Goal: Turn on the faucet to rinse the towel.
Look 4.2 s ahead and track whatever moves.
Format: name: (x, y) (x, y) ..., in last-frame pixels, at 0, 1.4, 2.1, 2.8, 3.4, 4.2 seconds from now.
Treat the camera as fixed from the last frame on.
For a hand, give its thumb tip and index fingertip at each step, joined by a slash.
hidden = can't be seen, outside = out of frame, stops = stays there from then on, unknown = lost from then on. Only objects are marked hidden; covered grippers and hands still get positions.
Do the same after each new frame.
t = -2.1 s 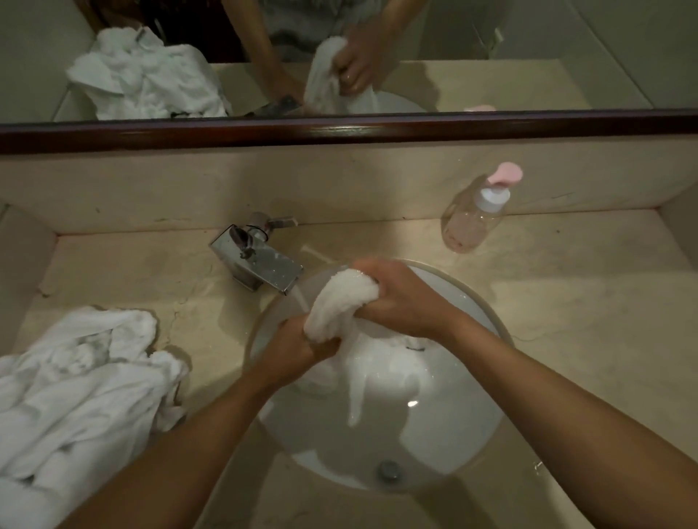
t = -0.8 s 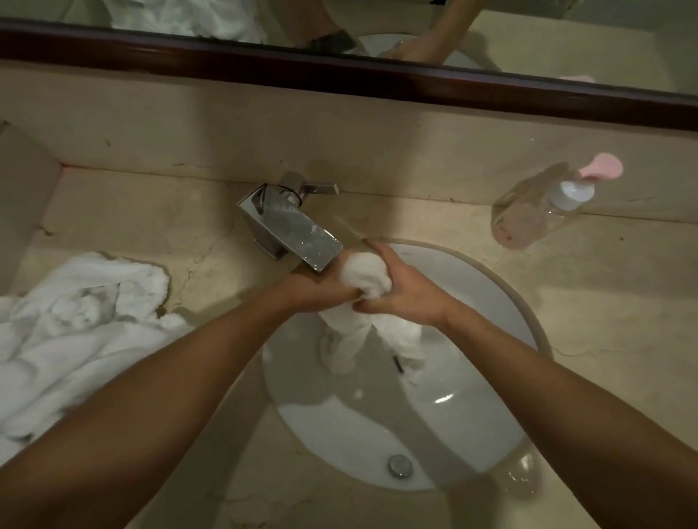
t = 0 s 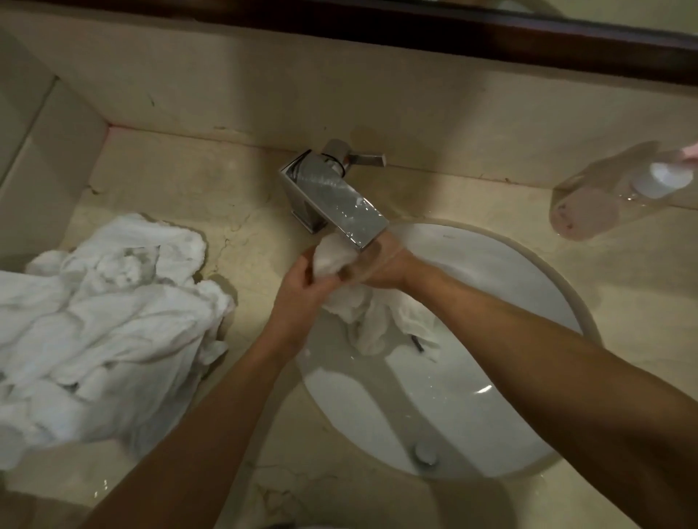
small white towel: (360, 292) (459, 329) (408, 308) (393, 332) (392, 337) (383, 345)
left hand: (346, 275)/(335, 252) (373, 275)/(415, 285) (395, 266)/(420, 281) (392, 282)/(371, 256) (370, 320)/(360, 293) (388, 285)/(390, 303)
right hand: (332, 278)/(340, 255) (496, 344)/(471, 292) (374, 354)/(404, 287) (358, 362)/(381, 270) (420, 318)/(405, 309) (387, 342)/(402, 321)

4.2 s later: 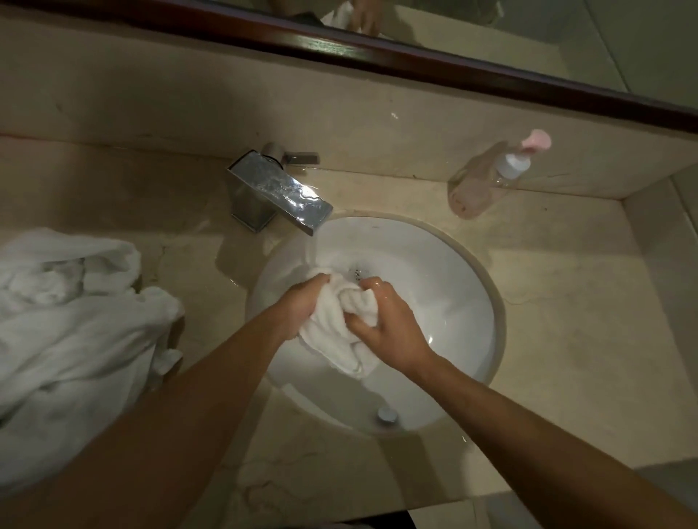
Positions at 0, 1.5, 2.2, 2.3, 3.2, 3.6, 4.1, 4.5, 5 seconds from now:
small white towel: (339, 321) (330, 292) (327, 263) (318, 274) (339, 275) (393, 242) (452, 210) (453, 216) (429, 248)
left hand: (335, 268)/(338, 287) (308, 295)/(272, 250) (303, 248)/(302, 228) (312, 272)/(307, 266) (354, 278)/(335, 254) (393, 260)/(383, 222) (478, 230)/(465, 195) (463, 228)/(454, 204) (505, 214)/(502, 165)
right hand: (345, 312)/(353, 295) (296, 275)/(304, 261) (308, 237)/(303, 214) (305, 254)/(299, 236) (332, 289)/(333, 274) (402, 242)/(390, 214) (435, 236)/(435, 203) (421, 247)/(427, 227) (348, 295)/(369, 260)

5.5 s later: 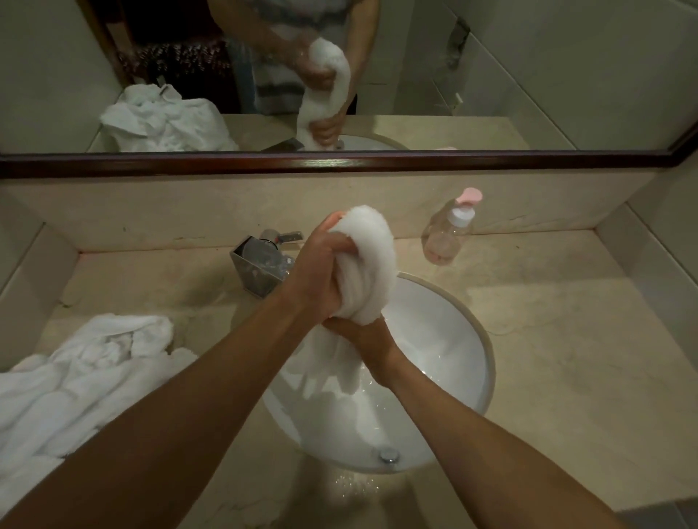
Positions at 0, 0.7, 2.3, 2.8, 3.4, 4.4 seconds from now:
small white towel: (360, 278) (384, 348) (312, 330) (319, 327) (329, 333) (318, 323)
left hand: (357, 241)/(367, 220) (365, 348)/(361, 287) (292, 308)/(307, 313) (288, 314)/(316, 327) (320, 298)/(322, 306) (303, 334)/(311, 341)
right hand: (321, 323)/(328, 305) (350, 345)/(351, 330) (274, 306)/(310, 317) (318, 307)/(318, 316) (316, 330)/(326, 336) (302, 321)/(315, 305)

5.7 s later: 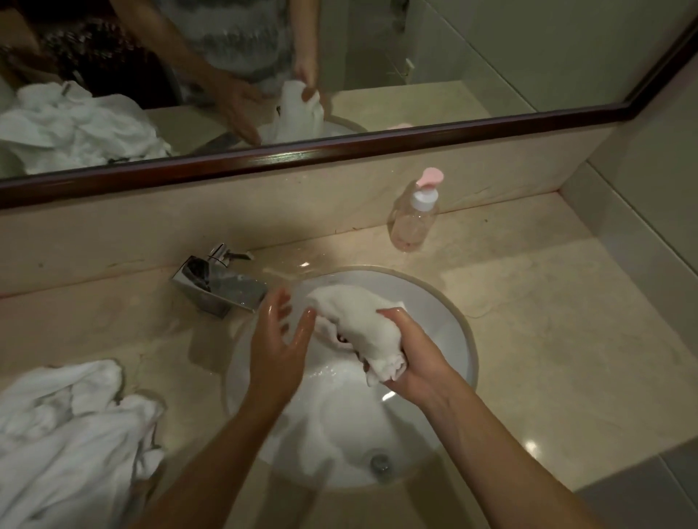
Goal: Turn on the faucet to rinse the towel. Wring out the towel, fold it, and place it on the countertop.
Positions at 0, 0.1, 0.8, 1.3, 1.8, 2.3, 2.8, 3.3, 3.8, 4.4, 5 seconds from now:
small white towel: (360, 325) (358, 327) (350, 376) (365, 366) (346, 360) (337, 370) (342, 361) (342, 341) (372, 360) (361, 371) (365, 361)
left hand: (318, 310)/(292, 288) (304, 323)/(303, 330) (346, 331)/(341, 340) (342, 367)/(321, 311) (324, 332)/(316, 316) (314, 352)/(325, 352) (324, 348)/(297, 316) (345, 349)/(312, 316) (358, 355)/(348, 336) (360, 350)/(374, 353) (353, 371)/(313, 328)
right hand: (371, 316)/(355, 330) (381, 321)/(366, 335) (367, 372)/(349, 390) (384, 360)/(365, 375) (380, 345)/(368, 366) (356, 330)/(361, 356) (372, 336)/(360, 355) (376, 302)/(366, 315) (400, 303)/(374, 321) (364, 326)/(384, 323) (387, 340)/(384, 339)

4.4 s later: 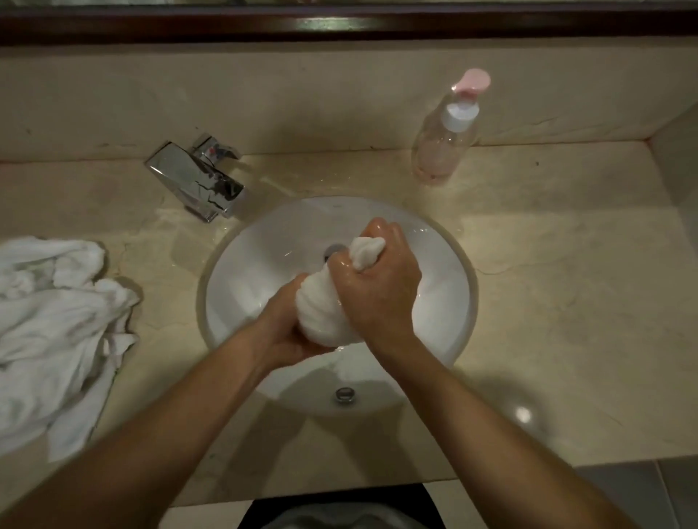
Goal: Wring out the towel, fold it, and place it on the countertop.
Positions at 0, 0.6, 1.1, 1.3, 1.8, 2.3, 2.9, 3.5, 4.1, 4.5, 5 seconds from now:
small white towel: (329, 302) (344, 294) (342, 310) (338, 296) (326, 292) (330, 298) (367, 293) (544, 291) outside outside outside
left hand: (338, 281)/(355, 288) (314, 299)/(284, 244) (344, 302)/(334, 273) (306, 260)/(309, 260) (299, 273)/(304, 272) (311, 283)/(317, 282) (340, 282)/(344, 268) (495, 311)/(492, 273) (655, 360)/(663, 347) outside outside
right hand: (337, 251)/(360, 253) (372, 276)/(370, 276) (361, 288)/(350, 288) (371, 270)/(369, 273) (352, 237)/(355, 251) (348, 243)/(356, 252) (419, 239)/(412, 254) outside/(647, 234) outside outside outside

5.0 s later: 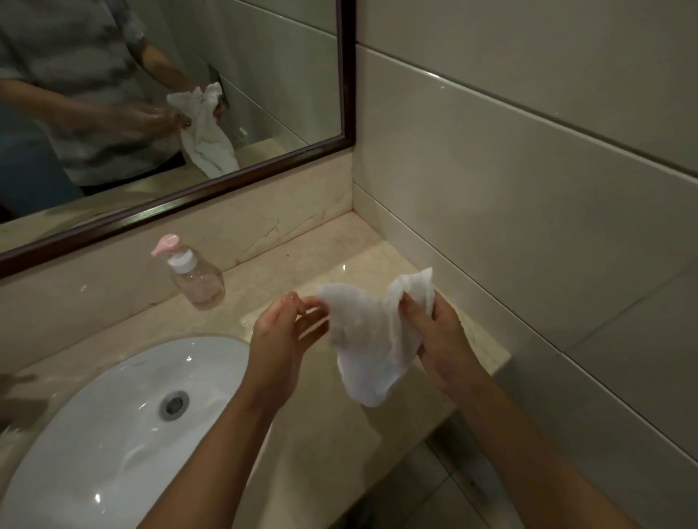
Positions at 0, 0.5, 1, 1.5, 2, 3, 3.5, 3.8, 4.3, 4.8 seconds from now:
small white towel: (373, 336) (375, 334) (347, 341) (318, 348) (308, 337) (313, 301) (308, 287) (319, 333) (310, 320) (320, 309)
left hand: (299, 297)/(321, 311) (329, 292)/(321, 299) (288, 283)/(280, 303) (270, 301)/(285, 280) (265, 274)/(284, 255) (305, 263)/(294, 221) (279, 205)/(261, 213) (292, 316)/(296, 275) (287, 288)/(283, 288) (253, 272)/(264, 275)
right hand: (397, 291)/(396, 289) (413, 287)/(414, 283) (380, 329)/(384, 309) (330, 331)/(356, 296) (308, 325)/(315, 314) (310, 253)/(301, 262) (371, 221)/(354, 224) (336, 329)/(357, 312) (323, 336)/(333, 292) (360, 261)/(351, 255)

